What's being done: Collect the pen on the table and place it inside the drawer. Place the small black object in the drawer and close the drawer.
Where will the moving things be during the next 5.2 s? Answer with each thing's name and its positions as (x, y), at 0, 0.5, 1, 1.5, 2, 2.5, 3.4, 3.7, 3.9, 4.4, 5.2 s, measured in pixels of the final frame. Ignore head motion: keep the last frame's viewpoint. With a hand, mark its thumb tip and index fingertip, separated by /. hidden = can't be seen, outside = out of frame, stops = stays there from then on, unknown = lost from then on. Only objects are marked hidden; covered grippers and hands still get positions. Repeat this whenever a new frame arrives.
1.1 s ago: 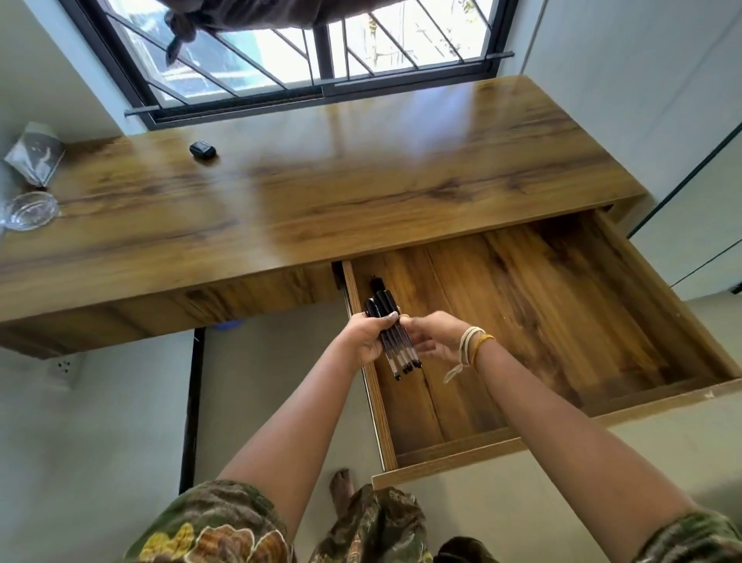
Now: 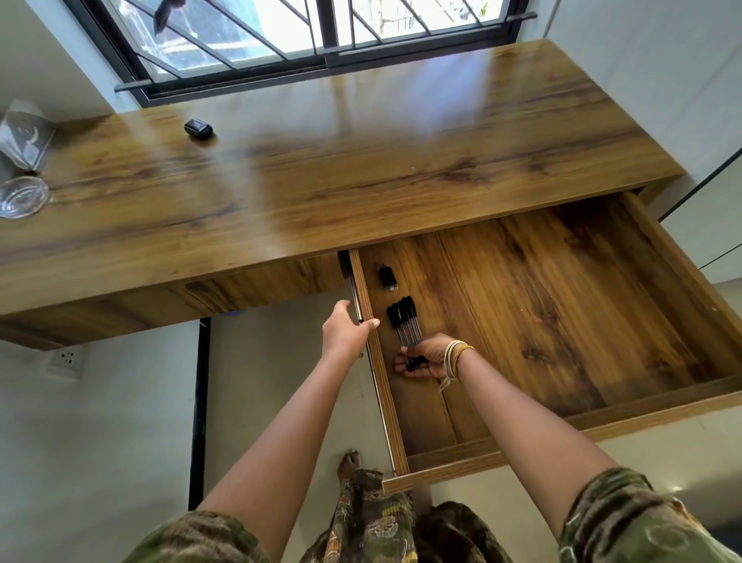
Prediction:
small black earbud case: (198, 130) (198, 130) (198, 130) (198, 130) (198, 130) (198, 130) (191, 149) (206, 189) (226, 209) (309, 272) (443, 396)
left hand: (375, 321)/(349, 303) (376, 323)/(351, 311) (374, 314)/(356, 306) (283, 247)/(277, 243) (178, 221)/(172, 217) (160, 180)/(142, 169) (166, 192)/(144, 171) (177, 224)/(158, 206) (193, 244)/(174, 223) (277, 293)/(250, 268) (411, 440)/(375, 402)
right hand: (402, 355)/(400, 358) (408, 360)/(417, 359) (417, 334)/(419, 333) (328, 248)/(319, 250) (211, 204)/(207, 208) (184, 143)/(193, 129) (180, 155)/(189, 143) (200, 199)/(201, 181) (220, 223)/(225, 197) (304, 299)/(308, 263) (444, 393)/(442, 372)

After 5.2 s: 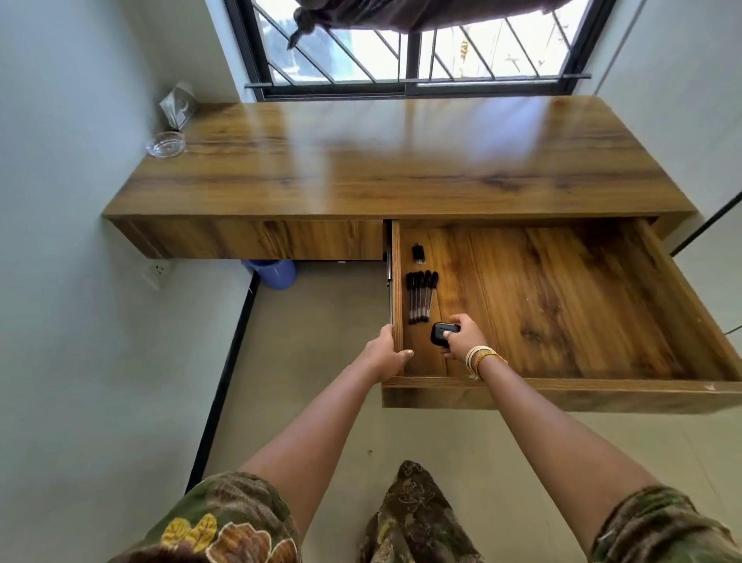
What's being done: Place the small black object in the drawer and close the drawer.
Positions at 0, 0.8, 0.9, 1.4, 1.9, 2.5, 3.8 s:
small black earbud case: (444, 334) (434, 345) (429, 346) (425, 342) (425, 342) (425, 342) hidden
wooden drawer: (551, 308) (551, 308) (551, 308) (551, 308) (551, 308) (544, 297) (529, 228)
left hand: (411, 351)/(389, 324) (406, 360)/(386, 323) (406, 359)/(386, 322) (404, 361)/(385, 331) (400, 371)/(362, 363) (402, 347)/(400, 356) (406, 200)/(394, 229)
right hand: (446, 336)/(448, 324) (436, 343)/(443, 342) (432, 343)/(438, 342) (462, 358)/(466, 362) (491, 366)/(489, 385) (502, 347)/(517, 366) (469, 199)/(470, 219)

